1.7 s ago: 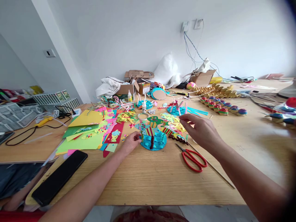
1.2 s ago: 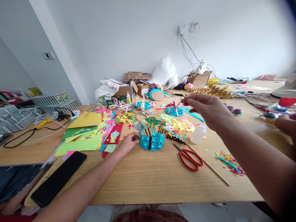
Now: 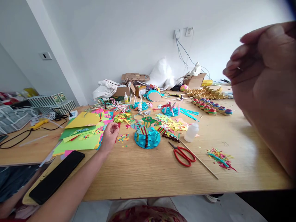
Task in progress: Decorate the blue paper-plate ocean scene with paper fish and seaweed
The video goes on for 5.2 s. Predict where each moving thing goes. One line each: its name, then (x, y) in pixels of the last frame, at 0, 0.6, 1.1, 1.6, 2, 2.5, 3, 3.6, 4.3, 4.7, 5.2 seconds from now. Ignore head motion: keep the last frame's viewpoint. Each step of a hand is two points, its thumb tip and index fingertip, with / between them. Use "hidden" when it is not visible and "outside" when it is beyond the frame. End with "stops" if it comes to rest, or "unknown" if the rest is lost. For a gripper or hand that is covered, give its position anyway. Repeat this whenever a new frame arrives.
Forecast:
left hand: (120, 129)/(118, 127) (148, 170)/(158, 170) (152, 158)/(161, 149) (154, 154)/(161, 148) (153, 138)/(156, 138) (157, 124)/(157, 125) (158, 125)/(158, 126) (157, 126)/(156, 128) (156, 126)/(156, 129) (155, 120)/(156, 120) (149, 120)/(152, 122)
right hand: (252, 48)/(256, 44) (173, 171)/(172, 176) (158, 140)/(157, 137) (155, 139)/(155, 138) (155, 139)/(155, 139) (156, 139)/(156, 139) (157, 140)/(156, 140) (160, 141)/(159, 141) (162, 135)/(164, 132) (161, 132)/(160, 133) (159, 131)/(159, 131)

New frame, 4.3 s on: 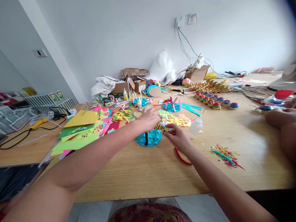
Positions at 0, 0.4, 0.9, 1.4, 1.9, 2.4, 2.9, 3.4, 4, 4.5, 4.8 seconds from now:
left hand: (156, 123)/(156, 126) (155, 117)/(157, 117) (149, 116)/(152, 119) (152, 121)/(153, 122) (154, 124)/(155, 125) (154, 123)/(154, 125) (153, 123)/(155, 125) (154, 123)/(155, 125) (154, 123)/(156, 125) (155, 122)/(157, 124) (154, 109)/(157, 112)
right hand: (163, 132)/(165, 129) (161, 129)/(161, 130) (160, 128)/(159, 128) (159, 127)/(159, 124) (159, 127)/(159, 123) (164, 144)/(158, 143) (161, 144)/(155, 142) (162, 145)/(156, 144) (162, 144)/(155, 143) stops

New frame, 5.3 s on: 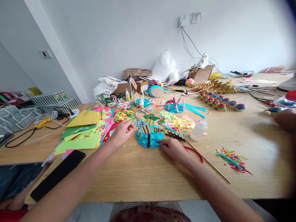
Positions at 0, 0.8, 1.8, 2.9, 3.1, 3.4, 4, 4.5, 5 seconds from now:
left hand: (131, 129)/(134, 130) (135, 144)/(139, 142) (134, 146)/(138, 146) (134, 142)/(136, 144) (136, 143)/(138, 146) (139, 147)/(142, 148) (157, 159)/(165, 152) (158, 137)/(162, 137) (160, 121)/(158, 124)
right hand: (164, 145)/(157, 143) (164, 144)/(157, 142) (164, 142)/(164, 148) (171, 136)/(169, 136) (170, 135)/(168, 131) (161, 132)/(160, 132) (163, 130)/(163, 133) stops

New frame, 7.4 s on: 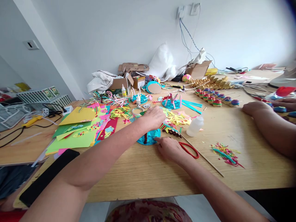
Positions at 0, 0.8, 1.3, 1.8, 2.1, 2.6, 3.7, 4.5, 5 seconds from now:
small dark striped paper fish: (162, 127) (160, 126) (159, 126) (155, 127) stops
left hand: (160, 119)/(159, 123) (157, 119)/(156, 124) (156, 119)/(157, 122) (157, 115)/(159, 117) (153, 113)/(151, 117) (124, 156)/(126, 161) (128, 167)/(127, 175) (104, 132)/(108, 128) (108, 131)/(110, 129)
right hand: (161, 145)/(156, 142) (163, 142)/(156, 140) (164, 142)/(158, 141) (164, 143)/(158, 142) (167, 145)/(160, 143) (172, 162)/(164, 160) (172, 167)/(167, 163) unknown

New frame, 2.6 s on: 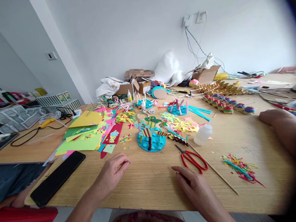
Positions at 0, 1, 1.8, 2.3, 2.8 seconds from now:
left hand: (128, 162)/(129, 167) (131, 174)/(130, 182) (109, 136)/(113, 133) (113, 135)/(115, 133) (113, 135)/(114, 137)

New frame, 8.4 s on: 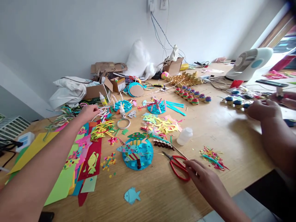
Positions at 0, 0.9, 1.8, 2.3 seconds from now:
light blue paper fish: (132, 195) (132, 195) (132, 195) (136, 190)
right hand: (187, 166)/(180, 165) (157, 133)/(156, 134) (154, 129)/(153, 128) (168, 131)/(162, 123)

